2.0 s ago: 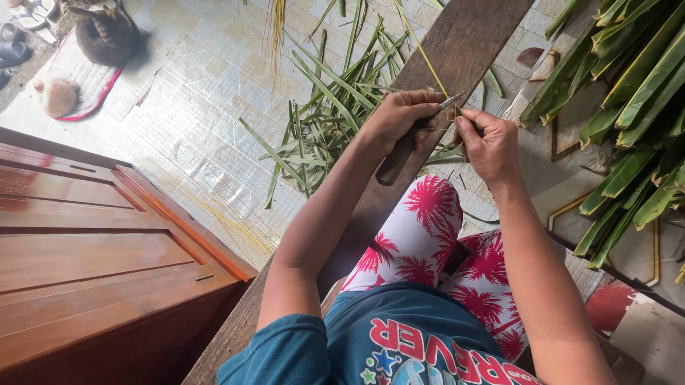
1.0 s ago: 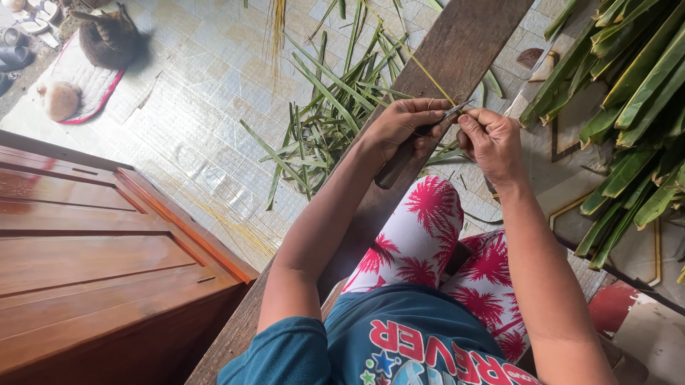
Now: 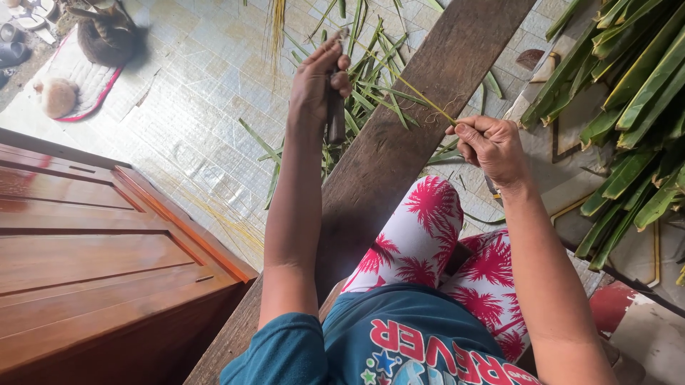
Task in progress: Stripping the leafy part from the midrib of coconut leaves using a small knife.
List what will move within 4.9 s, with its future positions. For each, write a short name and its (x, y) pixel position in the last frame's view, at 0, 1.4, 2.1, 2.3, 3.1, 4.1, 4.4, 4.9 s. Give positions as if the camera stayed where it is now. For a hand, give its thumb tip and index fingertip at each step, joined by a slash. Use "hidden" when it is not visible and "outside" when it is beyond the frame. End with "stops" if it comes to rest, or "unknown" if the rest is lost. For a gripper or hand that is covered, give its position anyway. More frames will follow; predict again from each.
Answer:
small knife with dark wooden handle: (336, 96) (386, 126) (354, 111) (407, 142) (386, 125) (419, 144) (420, 147) (388, 124)
thin yellow coconut leaf midrib: (407, 84) (417, 79) (421, 72) (433, 71) (416, 81) (438, 69) (441, 71) (421, 81)
left hand: (336, 50)/(344, 36) (410, 87)/(417, 82) (371, 68)/(379, 61) (438, 107)/(443, 98) (406, 89)/(410, 83) (447, 110)/(456, 100) (449, 115)/(456, 105) (408, 88)/(414, 80)
right hand: (457, 127)/(447, 132) (456, 124)/(451, 128) (465, 118)/(459, 112) (470, 114)/(464, 112) (459, 121)/(457, 115) (468, 114)/(459, 119) (460, 120)/(457, 125) (455, 121)/(451, 119)

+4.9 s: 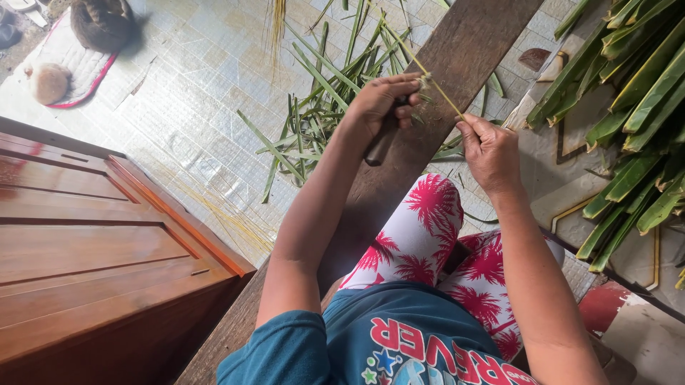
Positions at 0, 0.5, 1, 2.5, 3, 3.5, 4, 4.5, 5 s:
small knife with dark wooden handle: (392, 120) (339, 89) (411, 141) (343, 102) (320, 96) (410, 140) (386, 120) (340, 100) (343, 103)
thin yellow coconut leaf midrib: (427, 77) (412, 82) (450, 65) (407, 87) (419, 78) (427, 76) (419, 81) (409, 87) (424, 74)
left hand: (413, 84)/(419, 76) (340, 44)/(347, 33) (443, 110)/(451, 100) (358, 66)/(362, 53) (331, 51)/(338, 45) (439, 113)/(448, 102) (405, 85)/(411, 76) (354, 62)/(362, 52) (361, 56)/(368, 50)

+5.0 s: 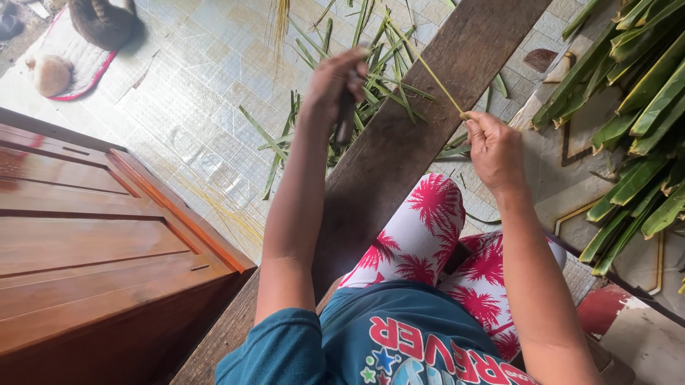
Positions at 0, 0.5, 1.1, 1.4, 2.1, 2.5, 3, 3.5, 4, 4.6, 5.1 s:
small knife with dark wooden handle: (348, 99) (422, 144) (397, 119) (368, 103) (409, 131) (422, 139) (394, 112) (353, 89) (407, 132) (426, 141) (413, 120)
thin yellow coconut leaf midrib: (430, 72) (442, 71) (434, 75) (423, 82) (448, 67) (442, 71) (427, 74) (416, 81) (448, 65) (455, 75) (453, 84)
left hand: (368, 52)/(374, 47) (454, 115)/(463, 104) (424, 85)/(430, 76) (386, 65)/(394, 54) (439, 98)/(445, 89) (454, 110)/(460, 102) (414, 81)/(422, 74) (358, 50)/(365, 38) (438, 95)/(443, 87) (461, 111)/(471, 103) (443, 94)/(453, 85)
right hand: (469, 122)/(465, 112) (471, 114)/(462, 129) (468, 118)/(457, 127) (467, 127)/(455, 132) (476, 110)/(466, 114) (472, 114)/(464, 122) (467, 121)/(460, 119) (468, 123)/(459, 122) (482, 112)/(469, 121) (487, 112)/(477, 121) (481, 118)/(470, 131)

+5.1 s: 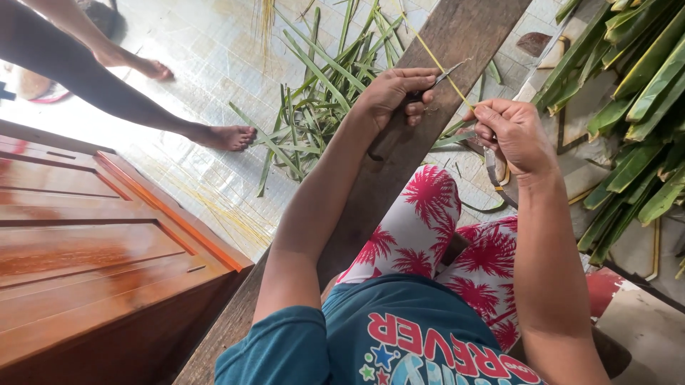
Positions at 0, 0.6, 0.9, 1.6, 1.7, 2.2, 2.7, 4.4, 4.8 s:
small knife with dark wooden handle: (405, 112) (358, 87) (398, 119) (410, 123) (408, 124) (400, 117) (392, 110) (364, 84) (386, 94)
thin yellow coconut leaf midrib: (444, 73) (443, 80) (472, 62) (455, 74) (455, 77) (488, 142) (544, 200) hidden (656, 293)
left hand: (434, 84)/(444, 74) (368, 46)/(377, 38) (432, 82)/(444, 73) (444, 89)/(454, 80) (444, 87)/(453, 79) (432, 83)/(442, 76) (418, 72)/(425, 63) (395, 52)/(385, 26) (430, 88)/(433, 83)
right hand: (473, 108)/(463, 122) (494, 124)/(484, 134) (497, 110)/(490, 112) (490, 126)/(477, 133) (497, 134)/(483, 140) (557, 231)/(538, 241) (667, 343)/(639, 346) unknown

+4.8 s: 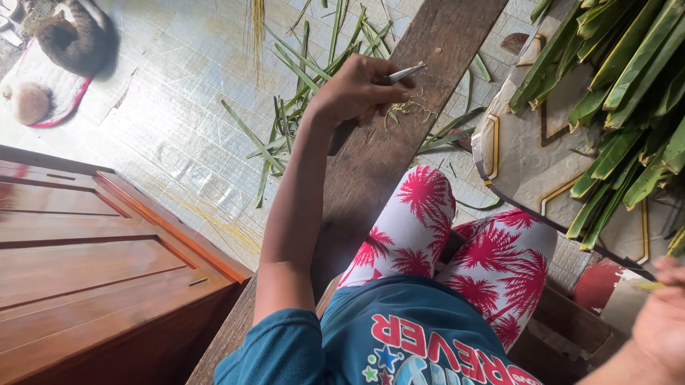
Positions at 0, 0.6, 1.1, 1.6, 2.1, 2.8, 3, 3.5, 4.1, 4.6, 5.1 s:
small knife with dark wooden handle: (366, 104) (434, 162) (408, 159) (361, 111) (375, 92) (369, 114) (414, 113) (343, 85) (402, 114) (388, 122) (379, 120)
thin yellow coconut leaf midrib: (649, 286) (557, 224) (512, 262) (522, 219) (524, 226) (521, 220) (520, 221) (514, 213) (496, 161) (459, 135) (438, 134)
left hand: (408, 96)/(411, 91) (485, 179)/(501, 157) (448, 176)/(440, 174) (402, 127)/(418, 81) (407, 94)/(404, 89) (409, 95)/(412, 104) (448, 90)/(453, 101) (362, 64)/(367, 74) (433, 94)/(443, 101) (412, 97)/(425, 85) (405, 96)/(411, 93)
right hand: outside/(666, 287) (512, 201)/(523, 195) (485, 250)/(482, 234) (527, 248)/(524, 230) (528, 259)/(523, 239) (526, 253)/(512, 241) (523, 249)/(510, 237) (519, 238)/(506, 229) (498, 187)/(487, 181) (448, 128)/(441, 132) (437, 136)/(429, 130)

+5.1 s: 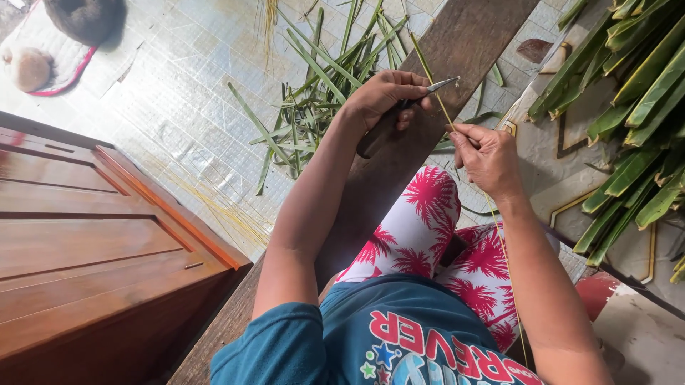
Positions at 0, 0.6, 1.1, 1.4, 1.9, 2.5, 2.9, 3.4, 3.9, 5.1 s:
small knife with dark wooden handle: (396, 113) (370, 100) (366, 96) (347, 91) (395, 117) (383, 109) (361, 95) (401, 117) (389, 106) (408, 120)
thin yellow coconut leaf midrib: (456, 133) (448, 142) (447, 142) (446, 145) (458, 133) (454, 136) (450, 138) (460, 131) (458, 134) (463, 129)
left hand: (425, 90)/(431, 88) (395, 74)/(398, 67) (392, 67)/(397, 60) (368, 59)/(377, 52) (427, 93)/(435, 89) (414, 79)/(418, 80) (381, 57)/(389, 55) (431, 95)/(437, 92) (417, 81)/(419, 80) (440, 96)/(445, 94)
right hand: (454, 134)/(446, 127) (447, 148)/(443, 137) (447, 146)/(440, 139) (444, 150)/(440, 143) (450, 135)/(450, 122) (449, 140)/(446, 130) (449, 144)/(445, 136) (455, 133)/(449, 127) (453, 137)/(449, 128) (458, 132)/(454, 125)

